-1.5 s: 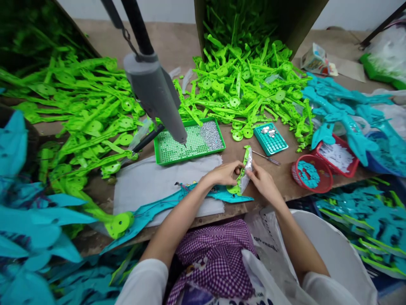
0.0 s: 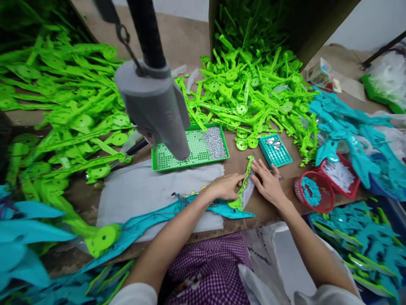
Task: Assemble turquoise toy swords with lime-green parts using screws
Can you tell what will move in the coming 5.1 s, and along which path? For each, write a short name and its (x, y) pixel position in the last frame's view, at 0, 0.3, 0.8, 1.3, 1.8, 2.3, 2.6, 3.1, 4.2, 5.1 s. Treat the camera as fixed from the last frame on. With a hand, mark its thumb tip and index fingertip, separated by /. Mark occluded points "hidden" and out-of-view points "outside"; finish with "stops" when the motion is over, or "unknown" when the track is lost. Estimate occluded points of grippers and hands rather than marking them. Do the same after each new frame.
lime-green arm cover half: (256, 141) (256, 141) (256, 141) (256, 141) (256, 141) (256, 141) (256, 141) (256, 141) (255, 185) (248, 185)
left hand: (237, 196)/(248, 178) (237, 197)/(248, 175) (237, 197)/(249, 177) (248, 195)/(247, 178) (247, 194)/(249, 176) (247, 194)/(248, 171) (247, 193)/(252, 175) stops
right hand: (252, 176)/(249, 165) (253, 174)/(250, 165) (252, 173)/(248, 163) (253, 173)/(252, 160) (252, 172)/(249, 161) (256, 171)/(252, 159) (254, 169)/(249, 159) (266, 167)/(261, 160) (259, 178)/(259, 169) (249, 175)/(250, 167)

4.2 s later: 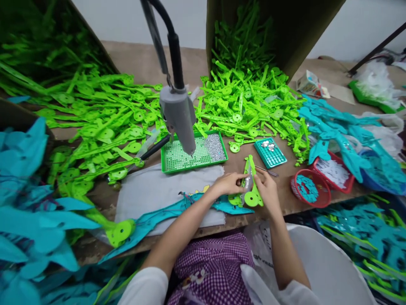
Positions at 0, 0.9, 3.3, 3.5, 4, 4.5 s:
lime-green arm base half: (243, 181) (239, 188) (236, 194) (238, 191) hidden hidden
lime-green arm cover half: (254, 186) (248, 186) (245, 186) stops
left hand: (246, 192)/(250, 176) (243, 191)/(246, 174) (245, 190)/(252, 183) (242, 193)/(247, 177) (243, 198)/(244, 183) (241, 197)/(236, 192)
right hand: (256, 177)/(256, 170) (247, 175)/(248, 168) (248, 174)/(243, 163) (249, 171)/(245, 161) stops

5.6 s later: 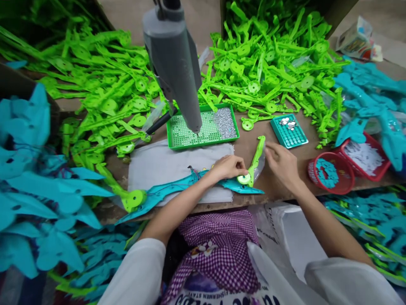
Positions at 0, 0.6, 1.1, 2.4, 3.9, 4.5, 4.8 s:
right hand: (265, 153)/(264, 149) (247, 184)/(257, 190) (245, 183)/(259, 189) (257, 175)/(261, 179) (263, 145)/(260, 136) (250, 188)/(247, 171) (249, 185)/(247, 169)

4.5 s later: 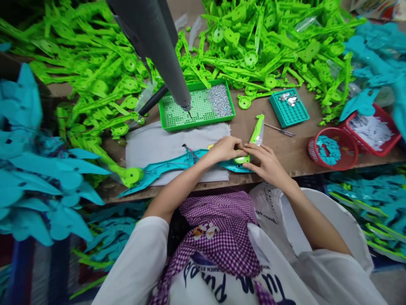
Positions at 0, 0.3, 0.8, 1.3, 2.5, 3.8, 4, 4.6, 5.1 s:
translucent plastic blade insert: (260, 137) (258, 137) (251, 144) hidden (254, 137) (256, 146) (257, 148) (257, 137) (249, 153)
lime-green arm cover half: (254, 138) (251, 138) (249, 146) (244, 152) (248, 138) (250, 142) (252, 140) (251, 136) (243, 142)
left hand: (245, 153)/(241, 153) (243, 154)/(241, 154) (245, 158)/(242, 157) (244, 162)/(238, 159) (244, 154)/(240, 154) (251, 162)/(243, 149) (250, 162)/(242, 150) (216, 147)/(219, 142) (211, 150)/(215, 151)
right hand: (244, 166)/(241, 149) (243, 164)/(241, 148) (242, 167)/(244, 150) (242, 170)/(242, 152) (244, 164)/(246, 148) (259, 125)/(256, 114) (257, 133)/(255, 121) (235, 157)/(229, 150) (277, 110)/(264, 95)

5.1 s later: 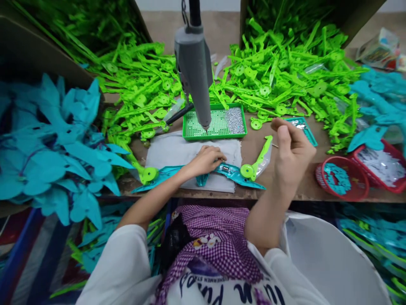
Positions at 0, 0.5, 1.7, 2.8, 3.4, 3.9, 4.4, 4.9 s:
gray electric screwdriver: (195, 75) (195, 75) (198, 90) (206, 77) (210, 86) (210, 86) (238, 67) (317, 95)
translucent plastic blade insert: (265, 163) (265, 163) hidden hidden hidden hidden hidden (264, 153)
left hand: (223, 162)/(226, 163) (204, 167)/(208, 160) (191, 187)/(193, 180) (186, 187)/(187, 180) (231, 170)/(230, 164) (235, 168)/(233, 162) (241, 166)/(238, 163) (264, 162)/(265, 150)
right hand: (286, 133)/(275, 121) (243, 136)/(244, 122) (195, 98)/(193, 104) (204, 87)/(198, 92) (206, 93)/(203, 100) (206, 93)/(203, 101) (234, 81)/(223, 88) (302, 103)/(289, 105)

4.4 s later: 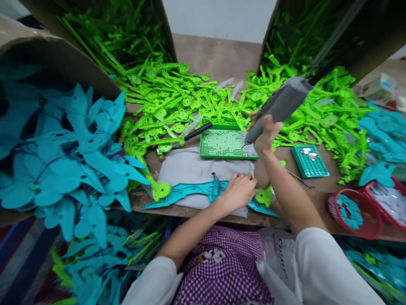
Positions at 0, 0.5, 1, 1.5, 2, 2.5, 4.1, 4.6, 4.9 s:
gray electric screwdriver: (279, 108) (340, 137) (333, 134) (330, 132) (264, 114) (264, 115) (352, 173) (326, 170) (327, 161)
lime-green arm cover half: (270, 188) (284, 180) (287, 177) (279, 175) (268, 182) (268, 182) (284, 179) (287, 180) (287, 179)
left hand: (258, 191)/(254, 186) (279, 188)/(279, 175) (278, 187)/(278, 177) (278, 186)/(277, 182) (268, 188)/(270, 185) (268, 189)/(270, 184) (277, 190)/(276, 184) (275, 189)/(273, 187) (275, 189)/(273, 188)
right hand: (269, 116)/(252, 117) (327, 140)/(310, 138) (323, 137)/(307, 137) (319, 134)/(306, 134) (253, 121)/(246, 124) (253, 120)/(246, 126) (342, 177)/(315, 160) (388, 222)/(369, 214) unknown

